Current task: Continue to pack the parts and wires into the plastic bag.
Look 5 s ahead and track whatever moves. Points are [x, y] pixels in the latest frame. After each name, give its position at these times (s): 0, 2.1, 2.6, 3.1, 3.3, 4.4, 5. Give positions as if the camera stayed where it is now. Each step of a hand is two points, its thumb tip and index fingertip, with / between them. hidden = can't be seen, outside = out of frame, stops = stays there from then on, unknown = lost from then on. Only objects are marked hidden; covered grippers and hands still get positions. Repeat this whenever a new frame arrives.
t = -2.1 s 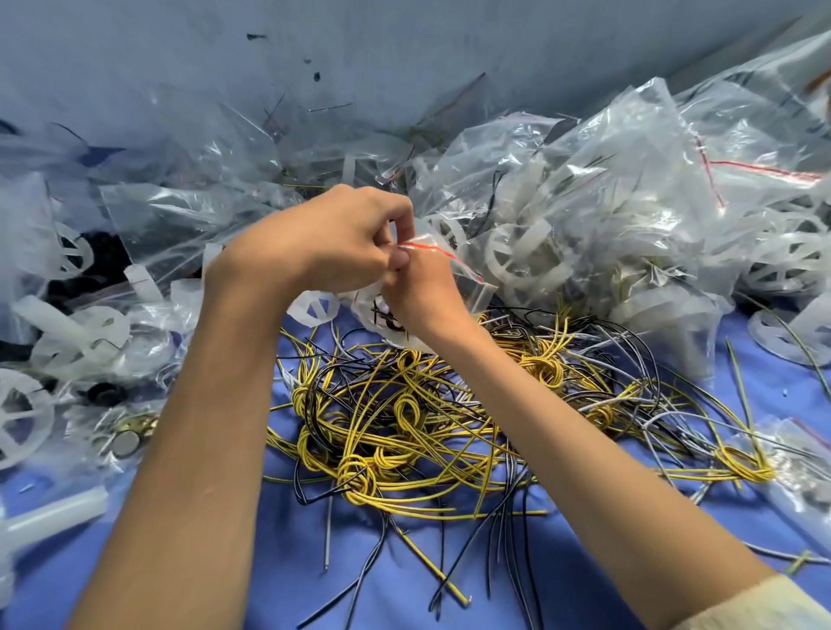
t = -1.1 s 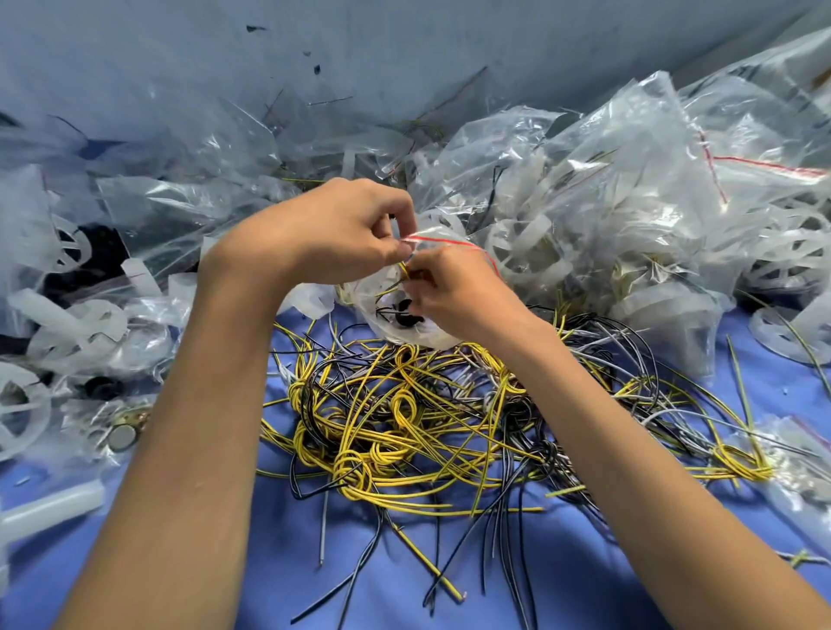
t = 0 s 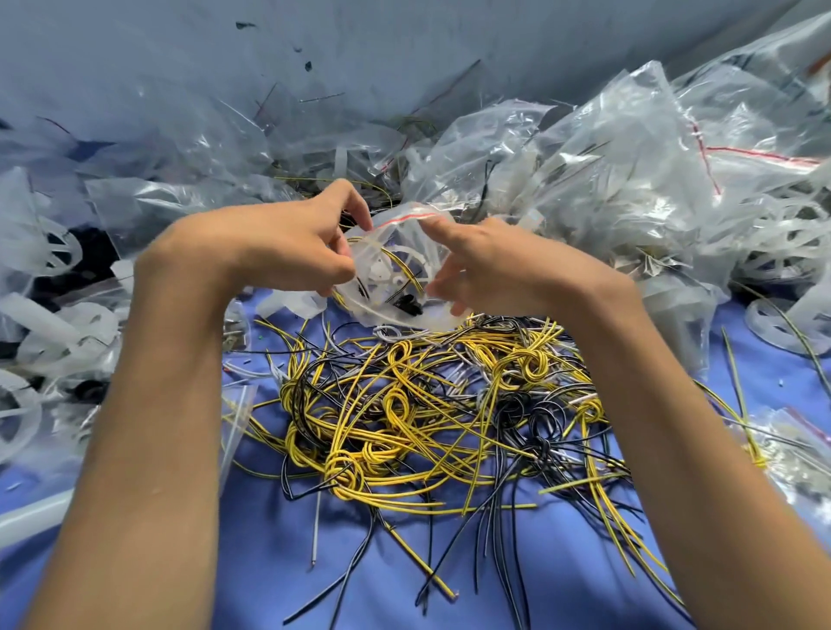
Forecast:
clear zip bag with red seal: [396, 270] [432, 327] [433, 322] [425, 310] [424, 308] [430, 297] [448, 324]
coil of yellow and black wires: [383, 270] [359, 333] [381, 331] [372, 302] [373, 302] [373, 302] [401, 331]
small bag of metal parts: hidden [255, 199] [255, 199] [261, 196] [258, 197] [410, 208] [504, 195]
left hand: [351, 266]/[372, 235] [423, 296]/[421, 273] [412, 260]/[405, 256] [292, 230]/[280, 221] [288, 246]/[266, 242] [404, 152]/[414, 141] [506, 189]/[499, 171]

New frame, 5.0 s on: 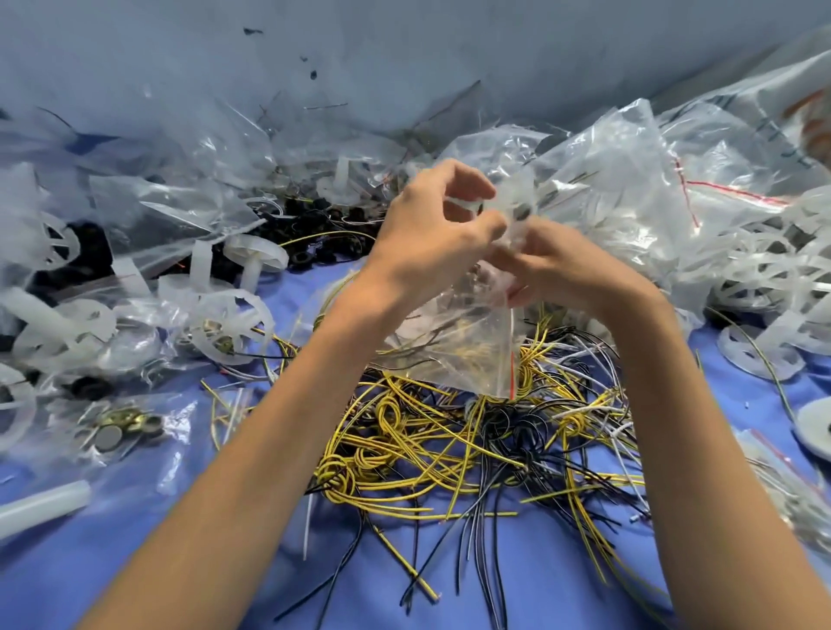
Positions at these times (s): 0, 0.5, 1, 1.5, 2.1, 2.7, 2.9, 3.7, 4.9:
clear zip bag with red seal: [441, 338] [454, 340] [465, 342] [469, 336] [452, 330] [460, 316] [444, 291] [458, 333] [423, 331]
coil of yellow and black wires: [396, 343] [403, 353] [331, 303] [335, 310] [391, 347] [333, 295] [385, 338] hidden [360, 345]
small bag of metal parts: [500, 227] [527, 222] [510, 228] [508, 209] [498, 224] [510, 216] [524, 235] [479, 336] [445, 334]
left hand: [501, 216]/[496, 200] [489, 276]/[466, 250] [501, 275]/[460, 234] [533, 263]/[459, 218] [486, 281]/[438, 208] [496, 281]/[444, 153] [421, 258]/[409, 194] [468, 243]/[481, 233] [432, 290]/[484, 239]
right hand: [473, 247]/[469, 258] [485, 221]/[484, 249] [484, 185]/[469, 245] [486, 179]/[464, 226] [475, 187]/[479, 222] [514, 193]/[499, 177] [556, 178]/[557, 183] [436, 293]/[441, 302] [415, 295]/[394, 292]

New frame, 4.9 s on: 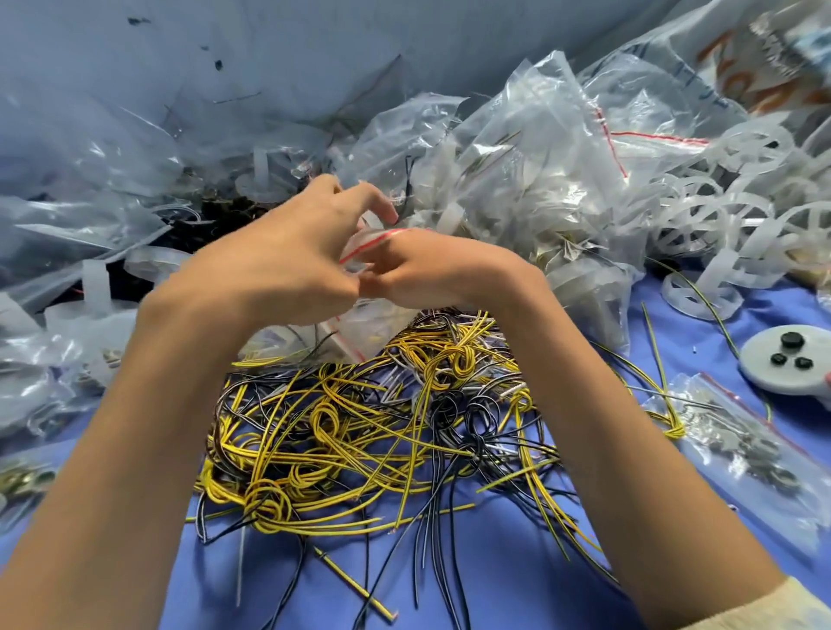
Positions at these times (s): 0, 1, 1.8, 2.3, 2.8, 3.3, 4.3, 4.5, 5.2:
clear zip bag with red seal: [351, 325] [328, 270] [329, 213] [329, 249] [339, 270] [322, 259] [344, 212] [348, 241] [339, 249]
coil of yellow and black wires: [279, 351] [262, 300] hidden hidden hidden hidden [290, 294] [282, 322] [282, 313]
small bag of metal parts: [367, 325] [330, 297] [319, 249] [325, 296] [330, 309] [313, 298] [349, 263] [347, 291] [348, 290]
left hand: [354, 279]/[402, 214] [269, 195]/[325, 177] [251, 163]/[244, 159] [272, 218]/[256, 219] [324, 253]/[354, 255] [229, 170]/[273, 147] [238, 95]/[243, 78] [295, 178]/[282, 154] [213, 189]/[187, 124]
right hand: [337, 286]/[313, 287] [349, 262]/[330, 210] [405, 195]/[400, 140] [421, 170]/[387, 152] [372, 204]/[343, 195] [369, 271]/[366, 261] [418, 139]/[414, 118] [436, 181]/[440, 153] [439, 176]/[444, 161]

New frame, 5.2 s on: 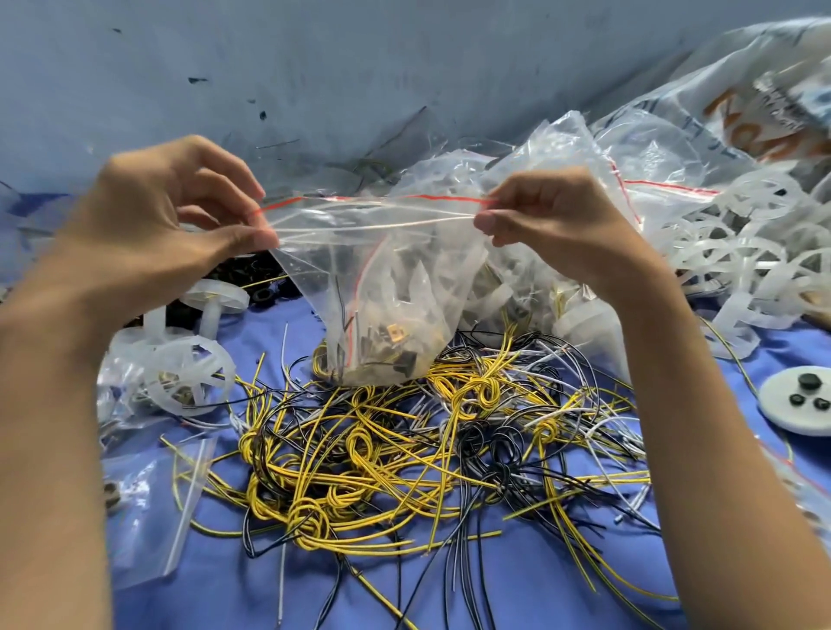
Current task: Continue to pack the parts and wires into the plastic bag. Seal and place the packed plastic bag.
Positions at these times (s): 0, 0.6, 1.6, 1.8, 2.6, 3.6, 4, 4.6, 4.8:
clear zip bag with red seal: [383, 288] [393, 299] [406, 303] [404, 303] [400, 309] [393, 302] [387, 264] [385, 229] [379, 225]
coil of yellow and black wires: [331, 344] [334, 350] [345, 348] [343, 346] [339, 347] [337, 350] [341, 330] [346, 339] [331, 351]
small bag of metal parts: [390, 325] [393, 335] [396, 333] [394, 334] [392, 334] [388, 334] [394, 314] [397, 285] [400, 249]
left hand: [284, 239]/[266, 187] [311, 236]/[287, 204] [336, 237]/[333, 233] [332, 238]/[328, 236] [356, 246]/[356, 236] [374, 220]/[374, 213] [382, 209]/[300, 132] [339, 227]/[375, 216] [334, 155]/[341, 167]
right hand: [471, 225]/[476, 213] [485, 243]/[489, 240] [434, 233]/[435, 227] [437, 232]/[432, 236] [403, 241]/[406, 238] [393, 223]/[397, 226] [435, 192]/[433, 196] [398, 226]/[463, 136] [383, 266]/[373, 185]

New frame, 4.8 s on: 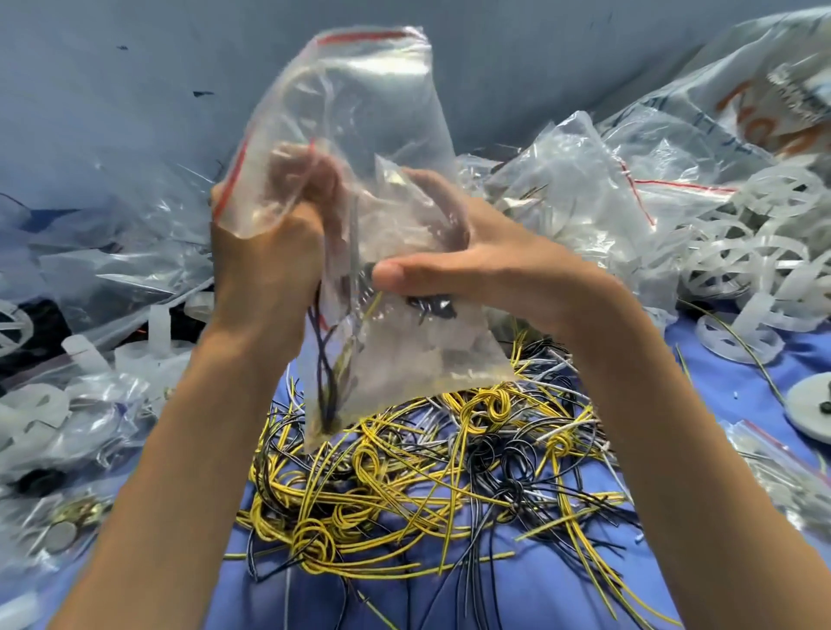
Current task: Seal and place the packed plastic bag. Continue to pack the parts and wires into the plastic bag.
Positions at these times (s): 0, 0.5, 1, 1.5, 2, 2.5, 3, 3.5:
clear zip bag with red seal: [377, 240] [431, 253] [381, 244] [533, 190] [527, 186] [524, 179] stops
coil of yellow and black wires: [331, 370] [360, 332] [332, 326] [465, 213] [471, 205] [463, 203] stops
small bag of metal parts: [403, 260] [439, 239] [403, 232] hidden hidden hidden hidden hidden
clear zip bag with red seal: hidden hidden hidden [108, 282] [108, 282] [108, 282] [117, 281] [308, 313]
left hand: [332, 165]/[339, 178] [437, 227]/[456, 231] [361, 208]/[361, 222] [398, 207]/[402, 223] [436, 266]/[442, 285] [306, 266]/[304, 266] [206, 249]/[207, 246] [395, 220]/[402, 226]
right hand: [384, 279]/[374, 195] [438, 191]/[433, 217] [377, 268]/[411, 153] [516, 170]/[547, 161] [527, 166]/[561, 135] [394, 298]/[372, 288] [405, 278]/[399, 275] [370, 265]/[355, 280]

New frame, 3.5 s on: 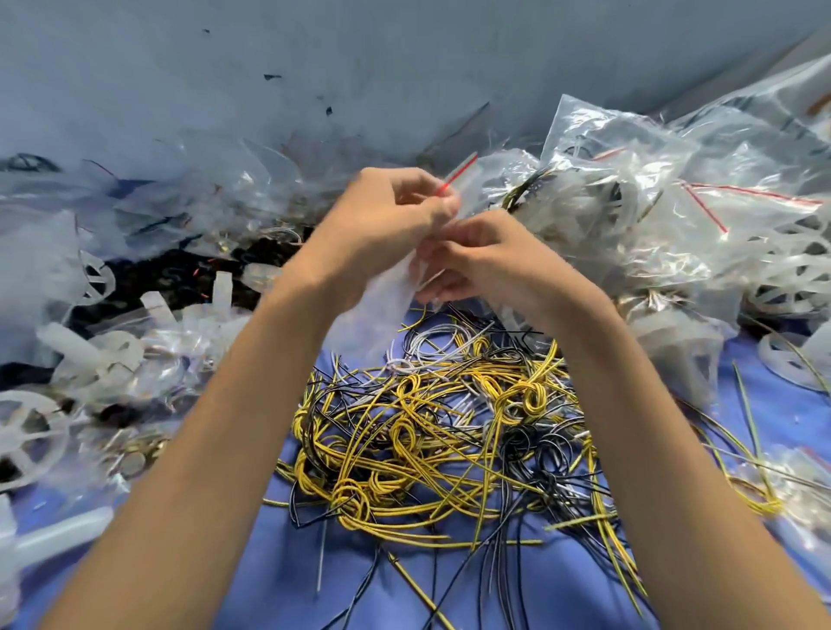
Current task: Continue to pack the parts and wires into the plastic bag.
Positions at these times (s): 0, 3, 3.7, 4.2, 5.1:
clear zip bag with red seal: [390, 279] [358, 348] [352, 365] [355, 351] [363, 334]
white plastic wheel with stem: hidden [397, 237] [450, 289] [453, 277] [415, 304]
left hand: [455, 207]/[461, 214] [429, 348]/[425, 321] [428, 319]/[431, 302] [422, 293]/[443, 273] [376, 273]/[424, 258]
right hand: [425, 249]/[409, 263] [388, 255]/[371, 251] [424, 292]/[423, 294] [442, 303]/[445, 302] [455, 288]/[443, 305]

